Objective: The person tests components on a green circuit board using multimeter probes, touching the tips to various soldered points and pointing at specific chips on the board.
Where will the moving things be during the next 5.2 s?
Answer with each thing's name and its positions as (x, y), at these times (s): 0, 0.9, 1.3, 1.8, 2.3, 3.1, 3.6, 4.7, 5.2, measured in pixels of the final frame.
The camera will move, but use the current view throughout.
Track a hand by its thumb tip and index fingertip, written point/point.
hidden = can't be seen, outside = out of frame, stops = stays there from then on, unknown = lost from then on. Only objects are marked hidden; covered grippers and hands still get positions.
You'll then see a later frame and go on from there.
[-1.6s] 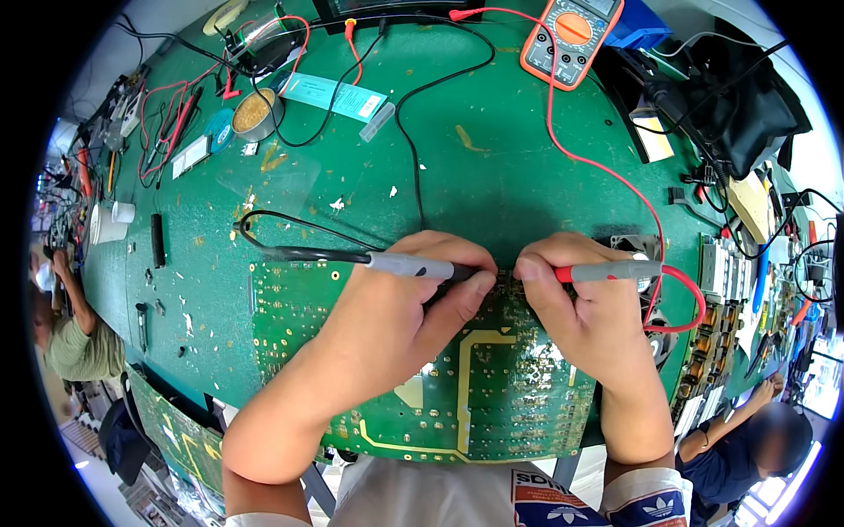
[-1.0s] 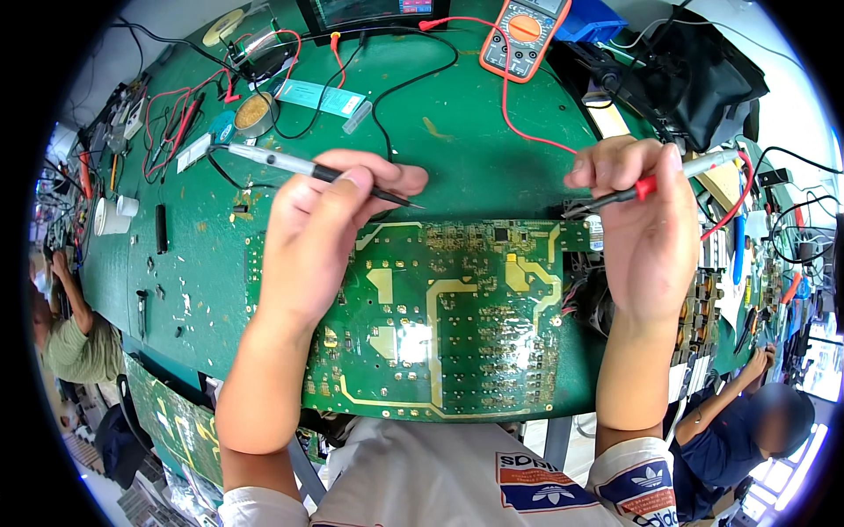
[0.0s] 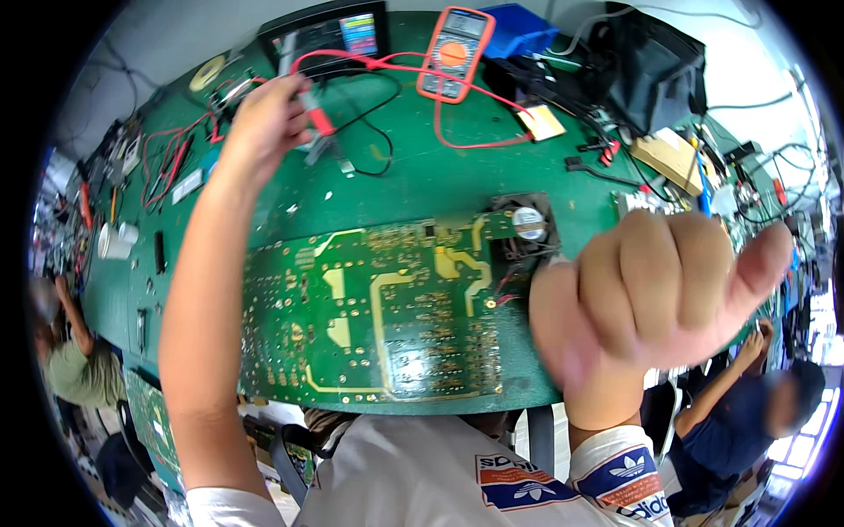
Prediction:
red and grey multimeter probe: (314, 112) (323, 204) stops
black and grey multimeter probe: (286, 63) (294, 130) (301, 142) (311, 158) (256, 162) (240, 173) stops
left hand: (298, 76)/(307, 87) (296, 142)/(282, 133) (303, 153)/(291, 143) (316, 171)/(300, 170) (252, 183)/(263, 175) (227, 187)/(249, 178) (226, 203)/(248, 179) (219, 197)/(223, 205) (221, 196)/(223, 209)
right hand: (776, 218)/(690, 340) (783, 433)/(707, 464) (762, 471)/(701, 487) (748, 488)/(703, 493) (479, 257)/(459, 232) (497, 257)/(474, 219) (504, 276)/(477, 227) (517, 285)/(488, 252) (511, 285)/(481, 250)

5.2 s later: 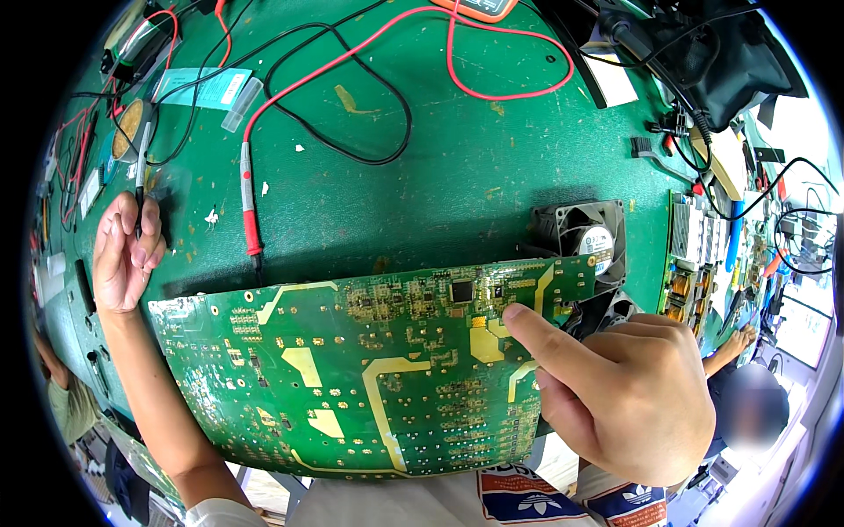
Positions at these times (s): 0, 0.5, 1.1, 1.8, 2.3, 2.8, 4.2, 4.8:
left hand: (114, 221)/(125, 229) (112, 209)/(122, 230) (112, 206)/(120, 232) stops
right hand: (563, 368)/(527, 316) (558, 372)/(523, 311) (550, 366)/(492, 273) (554, 370)/(493, 272) (548, 382)/(482, 299) (548, 382)/(480, 312) (532, 388)/(464, 328) (520, 391)/(459, 328)

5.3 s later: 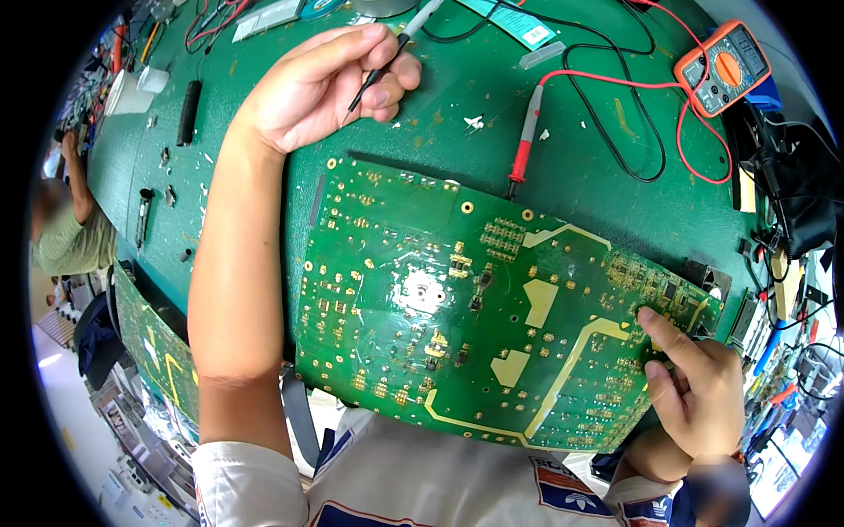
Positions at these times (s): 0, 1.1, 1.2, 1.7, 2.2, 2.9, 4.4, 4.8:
red and grey multimeter probe: (526, 140) (526, 140) (526, 140) (526, 140) (526, 140) (526, 140) (231, 40) (239, 310)
black and grey multimeter probe: (402, 37) (389, 68) (386, 69) (680, 355) (649, 352) (635, 331) (644, 339) (673, 351)
large green circuit board: (508, 316) (508, 316) (508, 316) (508, 316) (508, 316) (508, 316) (508, 316) (489, 307)
left hand: (376, 21)/(368, 63) (377, 52)/(411, 36) (369, 53)/(420, 20) (602, 384)/(577, 343) (340, 98)/(318, 94) (348, 75)/(334, 73) outside/(287, 23) (214, 241)/(250, 280)
right hand: (660, 372)/(651, 313) (659, 362)/(663, 311) (660, 364)/(668, 312) (660, 422)/(666, 334) (688, 334)/(600, 322) (601, 334)/(588, 311) (635, 331)/(603, 329) (667, 338)/(634, 342)

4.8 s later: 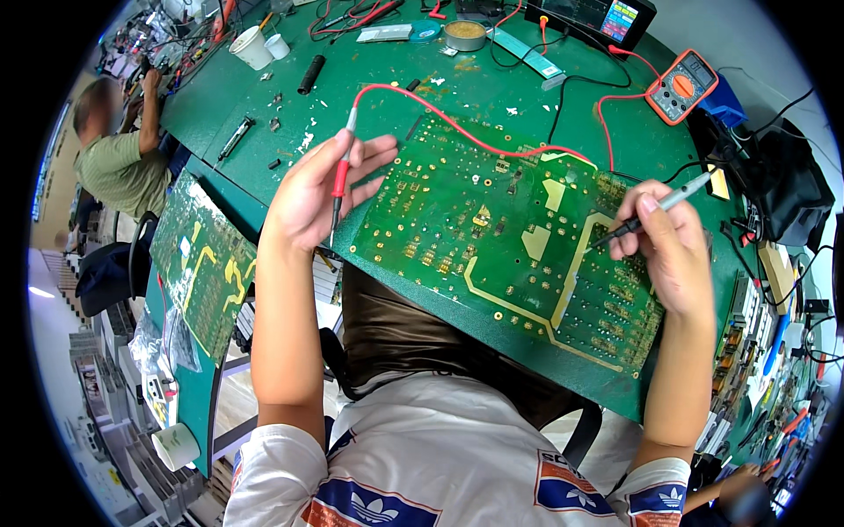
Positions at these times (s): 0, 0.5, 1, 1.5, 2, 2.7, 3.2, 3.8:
red and grey multimeter probe: (343, 165) (349, 179) (367, 188) (467, 219) (530, 58) (503, 22) (580, 181) (578, 199)
black and grey multimeter probe: (653, 211) (719, 303) (727, 310) (745, 335) (770, 277) (712, 274) (672, 310) (657, 294)
large green circuit board: (517, 231) (531, 238) (558, 247) (607, 269) (601, 265) stops
left hand: (338, 128)/(352, 160) (343, 144)/(357, 176) (358, 152)/(375, 188) (458, 181)/(474, 216) outside/(554, 32) (479, 1)/(520, 17) (589, 211)/(589, 200) (587, 236)/(577, 226)
right hand: (642, 193)/(624, 216) (725, 285)/(699, 295) (746, 297)/(719, 297) (753, 322)/(737, 324) (790, 234)/(777, 255) (716, 255)/(675, 266) (641, 304)/(639, 290) (617, 283)/(616, 278)

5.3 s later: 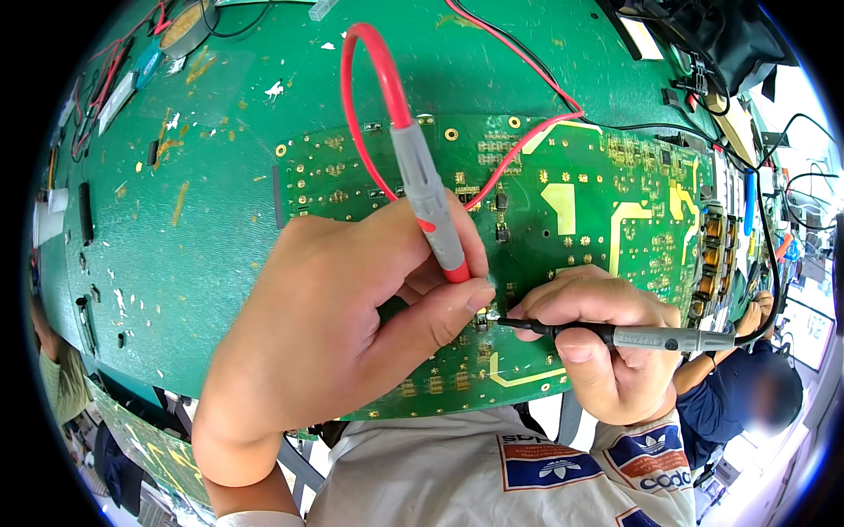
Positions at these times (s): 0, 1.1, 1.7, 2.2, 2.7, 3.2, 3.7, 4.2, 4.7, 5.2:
red and grey multimeter probe: (438, 231) (479, 251) (436, 242) (391, 305) (431, 304) (449, 265) (448, 250) (430, 231) (357, 170) (370, 197)
black and grey multimeter probe: (617, 336) (595, 343) (611, 333) (604, 350) (602, 343) (603, 329) (601, 299) (595, 289) (650, 188) (641, 196)
left hand: (478, 292)/(451, 278) (491, 311)/(475, 293) (475, 310)/(459, 291) (452, 329)/(439, 304) (469, 331)/(464, 314) (472, 321)/(458, 296) (473, 312)/(464, 280) (461, 292)/(448, 269) (426, 194)/(429, 177) (433, 208)/(442, 191)
right hand: (554, 345)/(541, 314) (514, 341)/(529, 322) (529, 338)/(537, 314) (524, 344)/(532, 329) (528, 342)/(538, 322) (526, 332)/(540, 313) (530, 314)/(533, 300) (531, 322)/(525, 303) (577, 195)/(562, 197) (581, 195)/(557, 200)

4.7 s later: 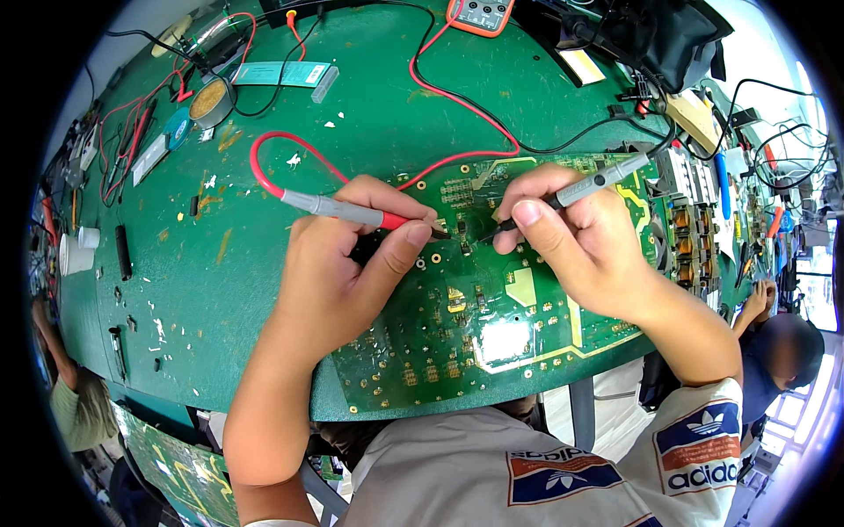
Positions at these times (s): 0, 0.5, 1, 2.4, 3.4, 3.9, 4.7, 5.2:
red and grey multimeter probe: (365, 215) (376, 233) (378, 240) (410, 243) (405, 243) (389, 204) (369, 199) (371, 263)
black and grey multimeter probe: (570, 194) (569, 202) (570, 208) (562, 215) (557, 213) (581, 209) (605, 299) (581, 376)
left hand: (412, 227)/(414, 215) (419, 236)/(424, 224) (430, 243)/(424, 229) (443, 252)/(444, 237) (438, 250)/(439, 238) (442, 223)/(424, 215) (414, 214)/(412, 204) (436, 301)/(423, 273)
right hand: (512, 211)/(507, 216) (521, 211)/(508, 219) (520, 214)/(509, 224) (504, 234)/(504, 222) (501, 233)/(502, 224) (535, 218)/(524, 218) (568, 302)/(551, 283) (525, 372)/(519, 354)

